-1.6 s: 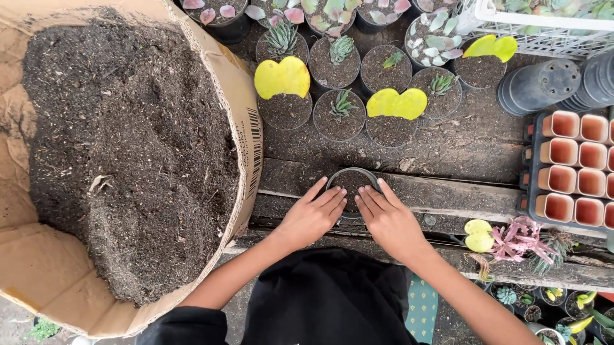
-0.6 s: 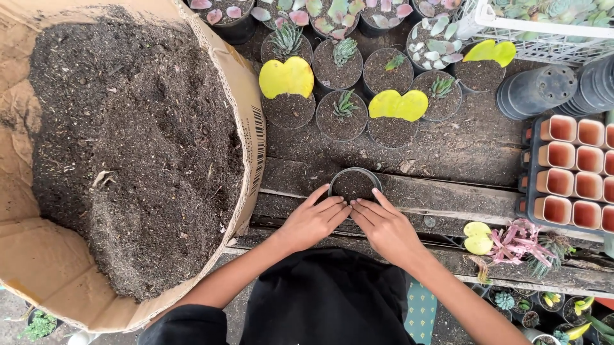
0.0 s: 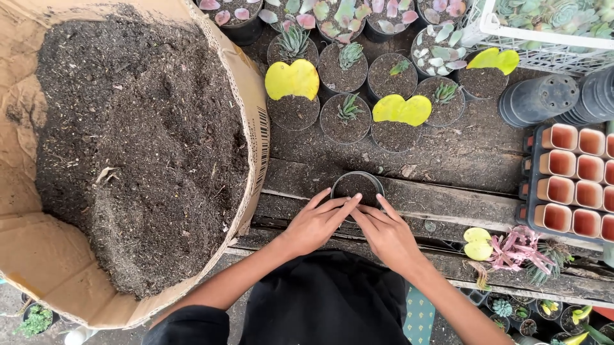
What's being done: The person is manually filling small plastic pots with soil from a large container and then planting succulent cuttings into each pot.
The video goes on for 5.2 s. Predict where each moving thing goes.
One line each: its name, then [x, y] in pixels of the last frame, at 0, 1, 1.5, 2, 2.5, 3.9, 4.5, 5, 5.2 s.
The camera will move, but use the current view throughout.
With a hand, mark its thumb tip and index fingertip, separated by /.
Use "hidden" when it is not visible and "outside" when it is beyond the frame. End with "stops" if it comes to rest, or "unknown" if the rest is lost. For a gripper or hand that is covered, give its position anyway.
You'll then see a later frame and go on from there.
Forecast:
left hand: [340, 215]/[359, 194] [159, 140]/[153, 115] [120, 101]/[131, 97] [116, 137]/[144, 117] [124, 156]/[146, 133] [348, 184]/[366, 165] [347, 175]/[359, 154] [334, 164]/[355, 157] [341, 173]/[354, 161]
right hand: [365, 222]/[348, 207] [166, 145]/[143, 131] [154, 98]/[170, 77] [150, 126]/[155, 114] [143, 144]/[155, 138] [389, 193]/[376, 183] [385, 203]/[367, 175] [370, 233]/[361, 193] [360, 226]/[355, 186]

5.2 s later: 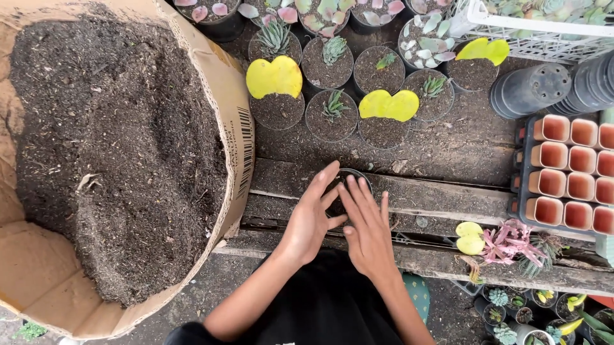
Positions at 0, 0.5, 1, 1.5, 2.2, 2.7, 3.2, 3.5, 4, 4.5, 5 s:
left hand: [323, 175]/[338, 161] [357, 222]/[357, 183] [343, 234]/[352, 200] [339, 225]/[350, 191] [327, 217]/[348, 202] [333, 216]/[339, 211] [321, 212]/[339, 185] [325, 218]/[346, 186] [329, 220]/[347, 186] [322, 214]/[338, 201] [305, 258]/[315, 228]
right hand: [345, 228]/[340, 187] [423, 213]/[391, 179] [352, 235]/[352, 199] [344, 225]/[346, 191] [342, 246]/[346, 204] [348, 232]/[343, 208] [347, 230]/[350, 196] [352, 225]/[349, 194] [353, 224]/[350, 185] [360, 221]/[352, 200] [332, 233]/[327, 204]

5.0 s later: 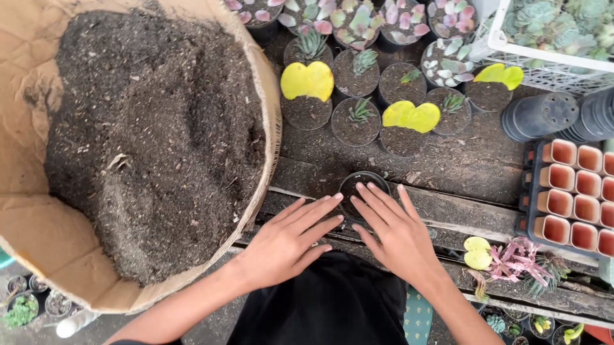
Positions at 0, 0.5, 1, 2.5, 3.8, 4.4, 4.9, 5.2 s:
left hand: [330, 246]/[342, 218] [186, 157]/[177, 132] [164, 152]/[195, 141] [143, 172]/[154, 137] [349, 177]/[364, 158] [370, 192]/[369, 163] [361, 221]/[364, 186] [358, 221]/[361, 189]
right hand: [354, 227]/[352, 199] [192, 162]/[182, 146] [211, 164]/[217, 148] [179, 173]/[167, 146] [379, 208]/[370, 179] [365, 231]/[366, 196] [362, 221]/[363, 187] [365, 221]/[367, 190]

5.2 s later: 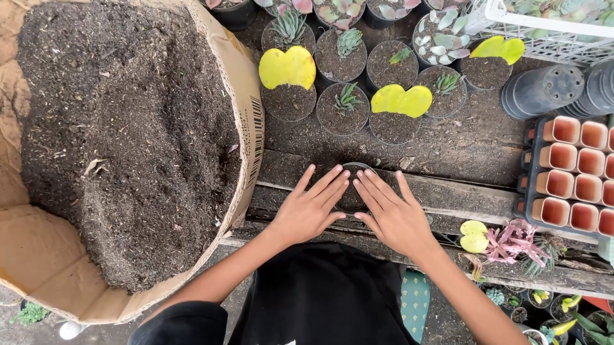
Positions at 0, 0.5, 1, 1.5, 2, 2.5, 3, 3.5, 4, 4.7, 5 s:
left hand: [346, 215]/[349, 182] [340, 213]/[347, 197] [341, 210]/[356, 189] [335, 204]/[349, 178] [334, 207]/[347, 179] [334, 204]/[352, 179] [336, 208]/[349, 198] [331, 211]/[341, 200] [270, 247]/[279, 208] [147, 56]/[179, 50] [139, 73]/[191, 69]
right hand: [354, 215]/[354, 182] [360, 216]/[355, 200] [359, 216]/[351, 200] [346, 219]/[361, 183] [346, 216]/[361, 183] [358, 213]/[357, 181] [357, 214]/[352, 195] [350, 218]/[344, 202] [302, 198]/[285, 178] [204, 77]/[227, 62] [207, 104]/[233, 102]

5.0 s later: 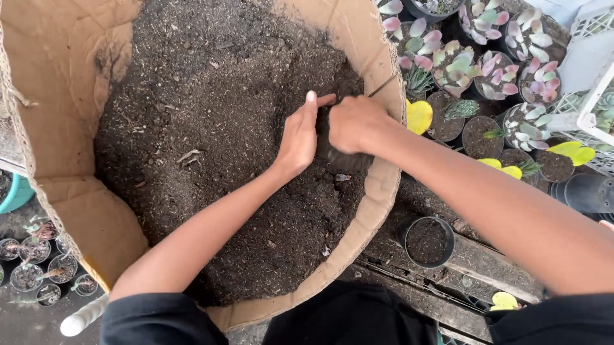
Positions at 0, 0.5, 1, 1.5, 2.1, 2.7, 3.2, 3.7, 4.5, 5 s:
handful of dark potting soil: hidden hidden hidden hidden [298, 181] [471, 232] [459, 250] [461, 251] hidden hidden
left hand: [307, 93]/[334, 97] [316, 141]/[318, 122] [289, 161]/[305, 137] [271, 159]/[277, 137] [275, 165]/[291, 134] [500, 225]/[524, 198] [460, 238]/[479, 225] [459, 242]/[475, 226] [439, 262]/[449, 233] [438, 269]/[452, 244]
right hand: [330, 131]/[347, 134] [321, 152]/[342, 132] [321, 186]/[318, 166] [287, 178]/[285, 151] [303, 166]/[287, 157] [458, 238]/[448, 214] [462, 254]/[466, 227] [456, 265]/[473, 230] [459, 260]/[449, 237] [439, 264]/[444, 241]

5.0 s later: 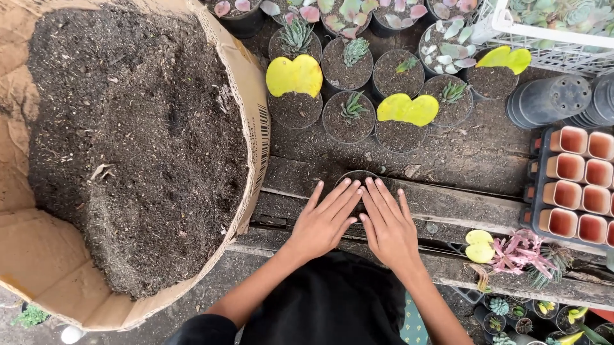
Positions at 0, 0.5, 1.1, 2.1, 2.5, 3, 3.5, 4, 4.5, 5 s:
small round black plastic pot of soil: [361, 196] [361, 198] [359, 197] [359, 195] [359, 197] [358, 199] [348, 202] stops
left hand: [357, 219]/[364, 191] [351, 228]/[356, 198] [358, 233]/[359, 197] [340, 220]/[357, 206] [340, 219]/[351, 210] [327, 214]/[344, 202] [290, 274]/[306, 252] [156, 189]/[178, 174] [130, 192]/[167, 166] [120, 179]/[142, 150]
right hand: [360, 214]/[361, 190] [354, 234]/[359, 202] [355, 228]/[363, 197] [356, 229]/[353, 208] [362, 225]/[351, 211] [360, 226]/[354, 207] [334, 219]/[318, 201] [194, 177]/[197, 157] [173, 186]/[175, 165] [163, 170]/[166, 148]

